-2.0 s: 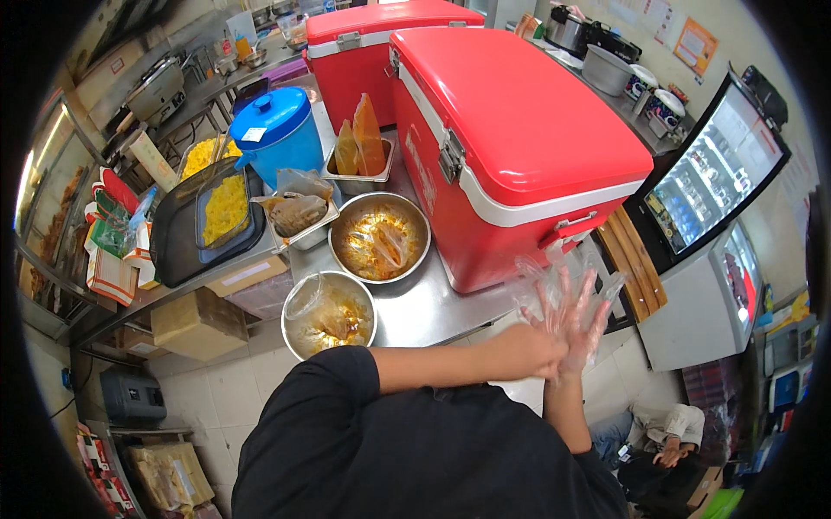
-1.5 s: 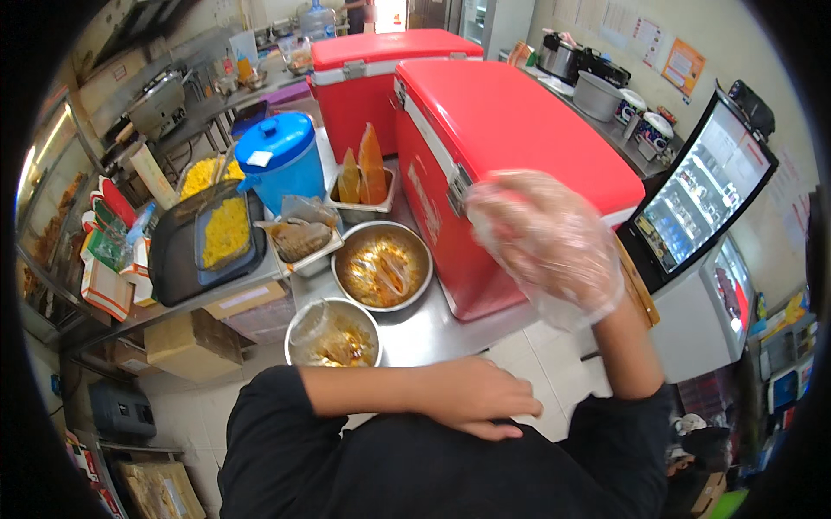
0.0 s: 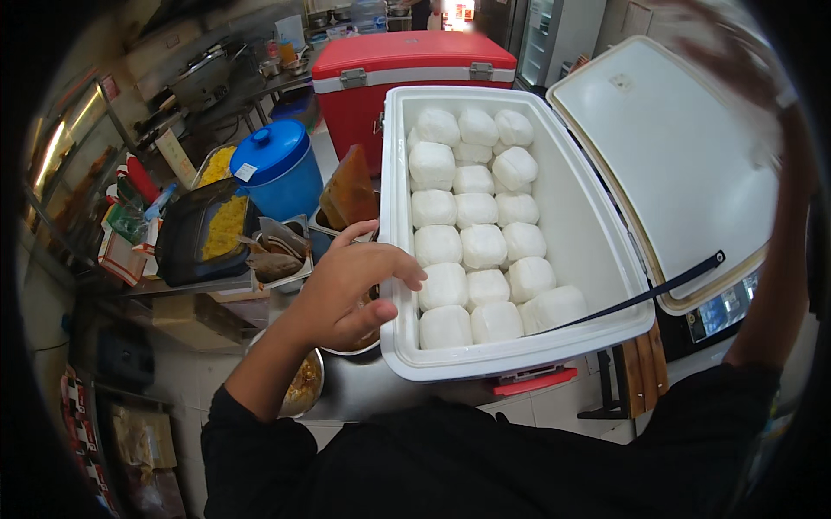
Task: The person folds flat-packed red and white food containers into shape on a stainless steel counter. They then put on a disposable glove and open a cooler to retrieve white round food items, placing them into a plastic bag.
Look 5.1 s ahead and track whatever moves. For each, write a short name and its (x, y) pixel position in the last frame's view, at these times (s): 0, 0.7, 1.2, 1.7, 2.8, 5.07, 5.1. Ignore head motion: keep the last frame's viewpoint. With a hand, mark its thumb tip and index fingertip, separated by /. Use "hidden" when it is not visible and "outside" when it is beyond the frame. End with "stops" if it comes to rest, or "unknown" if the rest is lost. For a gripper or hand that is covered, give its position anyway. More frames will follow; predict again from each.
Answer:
red cooler lid with white underside: (675, 162) (664, 143) stops
white wrapped rice ball: hidden hidden (297, 244) (346, 392) (388, 408) (374, 420) (373, 420)
white wrapped rice ball: hidden hidden hidden (336, 221) (419, 441) hidden hidden
left hand: (403, 314)/(414, 278) (314, 164)/(332, 154) (242, 225)/(303, 209) (303, 357)/(361, 355) (407, 465)/(411, 390) (362, 470)/(410, 397) (362, 472)/(410, 399)
right hand: (662, 145)/(649, 113) (403, 137)/(418, 102) (451, 153)/(423, 123) (367, 257)/(300, 200) (497, 153)/(491, 108) outside/(318, 513) outside/(316, 511)

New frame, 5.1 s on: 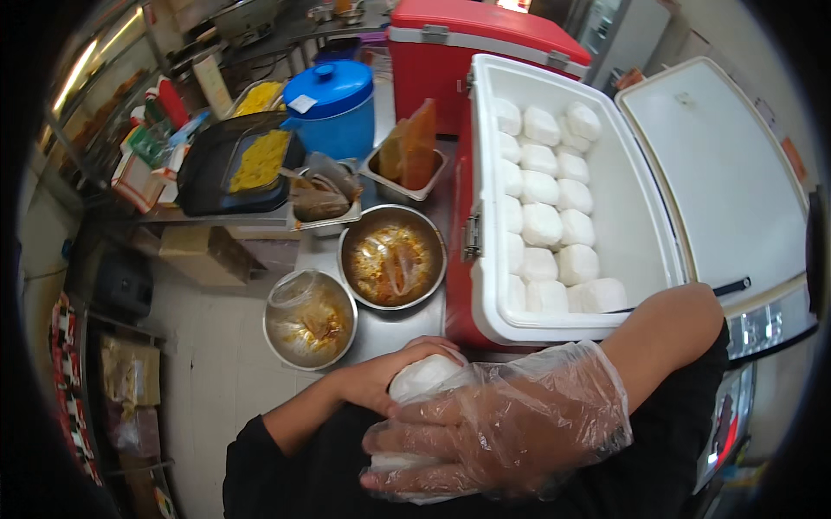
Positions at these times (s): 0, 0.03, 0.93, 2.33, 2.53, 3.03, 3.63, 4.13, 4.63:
white wrapped rice ball: (426, 376) (425, 377) (436, 367) (373, 386) (351, 403) (310, 468) outside (113, 463) (72, 419)
white wrapped rice ball: hidden hidden (421, 394) (360, 411) (361, 421) hidden hidden hidden (74, 423)
pair of white wrapped rice balls: (409, 467) (410, 467) (409, 460) (347, 472) (361, 471) (362, 501) outside (125, 480) (80, 439)
white wrapped rice ball: hidden hidden hidden (631, 194) (496, 403) (361, 418) (186, 496) (110, 439) (57, 361)
white wrapped rice ball: hidden hidden hidden (671, 271) (546, 461) (425, 428) (189, 487) (102, 419) (60, 356)
left hand: (411, 430)/(462, 356) (411, 433)/(462, 358) (371, 449)/(444, 369) (327, 465)/(394, 389) (335, 462)/(387, 391) (317, 510)/(324, 435) outside/(178, 496) (118, 482)/(111, 441) unknown
right hand: (482, 485)/(374, 481) (484, 487)/(379, 479) (573, 264)/(576, 236) (677, 280)/(670, 203) (579, 335)/(583, 262) (322, 393)/(304, 376) (152, 463)/(164, 467) (93, 412)/(105, 429) (54, 347)/(55, 352)

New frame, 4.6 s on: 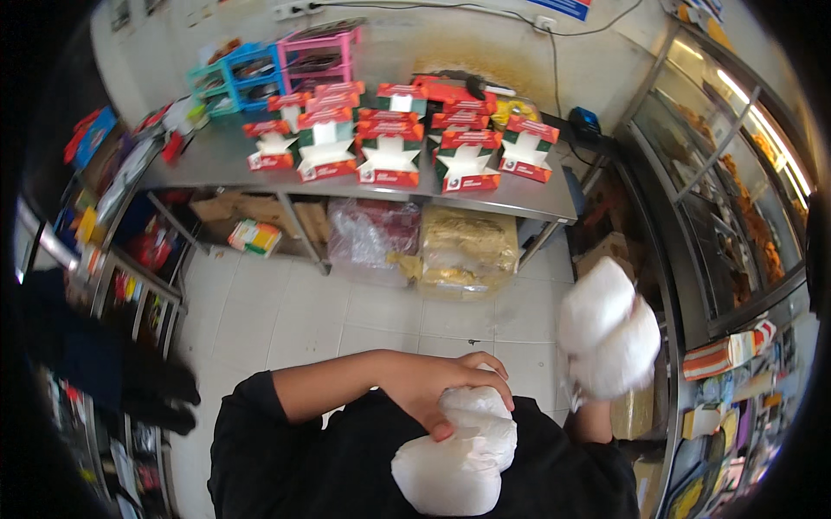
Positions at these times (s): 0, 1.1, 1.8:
white wrapped rice ball: (478, 392) (496, 139) (465, 134)
white wrapped rice ball: (475, 415) (494, 144) (462, 138)
pair of white wrapped rice balls: (452, 470) (503, 154) (465, 142)
white wrapped rice ball: (596, 305) (526, 163) (523, 156)
white wrapped rice ball: (619, 353) hidden (460, 190)
red and white food box: (469, 163) (469, 163) (464, 182)
left hand: (440, 456)/(509, 409) (481, 143)/(506, 154) (438, 134)/(477, 146)
right hand: (640, 336)/(605, 287) (522, 164)/(528, 153) (468, 187)/(470, 181)

